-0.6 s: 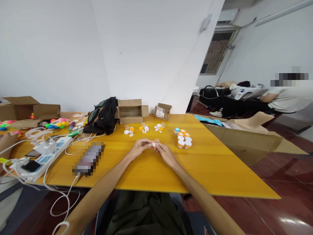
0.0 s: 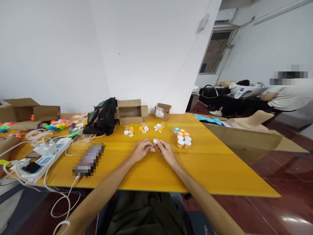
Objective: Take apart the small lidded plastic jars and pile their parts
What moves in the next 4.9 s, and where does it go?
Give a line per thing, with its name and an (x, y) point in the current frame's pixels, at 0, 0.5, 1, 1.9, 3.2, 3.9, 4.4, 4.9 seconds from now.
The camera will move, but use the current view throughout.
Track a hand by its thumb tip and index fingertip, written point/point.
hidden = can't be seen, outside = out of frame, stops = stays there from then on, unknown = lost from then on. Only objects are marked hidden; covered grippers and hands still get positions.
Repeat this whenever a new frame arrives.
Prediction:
small white plastic ring: (153, 150) (156, 158) hidden hidden (153, 144) (155, 146) (154, 149) (154, 149)
small white plastic mechanism: (155, 141) (155, 141) (158, 139) (162, 136) (156, 142) (156, 144) (156, 142) (161, 145)
left hand: (152, 147)/(154, 150) (151, 147)/(154, 148) (158, 155)/(157, 154) (163, 163)/(168, 158) (154, 145)/(155, 143) (155, 147)/(158, 147) (155, 147)/(158, 147) (154, 150)/(156, 150)
right hand: (156, 140)/(154, 148) (156, 142)/(154, 145) (159, 140)/(158, 145) (163, 137)/(160, 141) (154, 143)/(154, 149) (156, 141)/(158, 150) (159, 139)/(158, 149) (162, 143)/(161, 147)

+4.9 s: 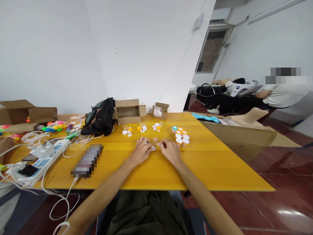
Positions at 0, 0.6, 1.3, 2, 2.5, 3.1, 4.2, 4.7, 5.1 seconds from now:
white round lid: hidden hidden (145, 143) (152, 142) (152, 143) (152, 143) (151, 143) (148, 140) (143, 142)
small white plastic mechanism: (159, 144) (156, 147) (154, 148) hidden hidden hidden hidden hidden hidden
left hand: (153, 149)/(155, 149) (151, 149)/(154, 145) (147, 145)/(149, 143) (154, 145)/(155, 141) (154, 145)/(155, 141) (154, 146)/(156, 141) (154, 146)/(155, 142) (150, 141)/(151, 138) (145, 144)/(149, 141)
right hand: (160, 142)/(159, 146) (158, 143)/(157, 145) (156, 143)/(155, 146) (155, 143)/(152, 144) (154, 145)/(152, 144) stops

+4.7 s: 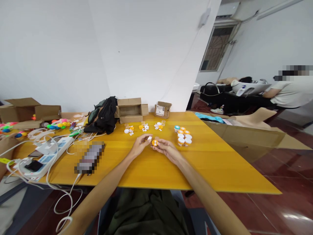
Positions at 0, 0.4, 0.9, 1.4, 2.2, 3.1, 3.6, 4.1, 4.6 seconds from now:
orange plastic insert: (155, 142) (155, 142) (154, 143) (153, 143) (153, 147) (153, 149) (153, 149) (154, 146) (155, 143)
left hand: (152, 140)/(153, 137) (146, 143)/(151, 140) (146, 144)/(152, 140) (155, 147)/(159, 143) (151, 146)/(157, 146) (151, 148)/(154, 150) (149, 149)/(152, 150) (148, 147)/(150, 149) (151, 149)/(153, 148)
right hand: (156, 144)/(155, 141) (156, 143)/(155, 141) (155, 144)/(155, 142) (156, 145)/(155, 142) (154, 148)/(151, 146) (153, 149)/(149, 148) (153, 149)/(149, 148) (154, 147)/(152, 144) (156, 143)/(155, 141)

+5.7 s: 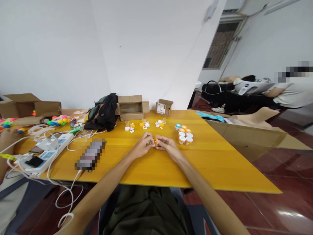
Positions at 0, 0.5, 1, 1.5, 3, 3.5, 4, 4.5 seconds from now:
orange plastic insert: (156, 141) (157, 140) (155, 142) (155, 142) (145, 142) (143, 143) stops
left hand: (154, 145)/(154, 146) (153, 147)/(153, 148) (156, 146)/(156, 141) (156, 146)/(157, 141) (145, 145)/(147, 142) (143, 146)/(146, 142) (146, 147)/(145, 139) (146, 143)/(147, 142)
right hand: (157, 142)/(155, 139) (158, 140)/(156, 137) (156, 142)/(156, 141) (157, 142)/(156, 143) (161, 137)/(164, 137) (159, 139)/(162, 138) (157, 140)/(161, 139) (156, 142)/(159, 140)

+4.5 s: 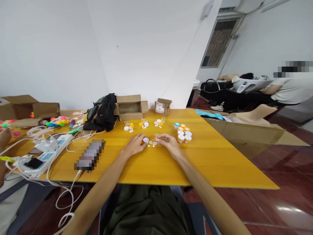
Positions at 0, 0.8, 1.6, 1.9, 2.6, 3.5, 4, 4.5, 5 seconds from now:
left hand: (146, 143)/(147, 141) (154, 143)/(156, 143) (152, 143)/(154, 145) (152, 142)/(153, 145) (151, 143)/(151, 146) (144, 138)/(147, 140) stops

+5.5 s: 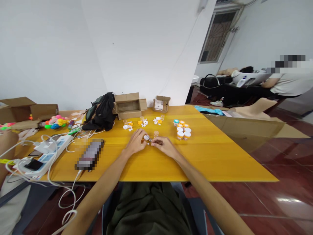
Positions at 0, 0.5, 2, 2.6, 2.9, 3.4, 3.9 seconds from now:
cluster of small lidded jars: (183, 130) (183, 130) (183, 130) (183, 130) (181, 130) (182, 134) (189, 139)
left hand: (143, 140)/(148, 138) (146, 142)/(150, 139) (156, 147)/(151, 132) (164, 143)/(163, 134) (166, 139)/(168, 135) (169, 139)/(171, 139) (175, 132)/(177, 132)
right hand: (150, 145)/(151, 146) (152, 143)/(152, 145) (158, 136)/(155, 134) (170, 126)/(165, 126) (170, 122)/(170, 121) (173, 126)/(172, 126) (177, 130)/(178, 132)

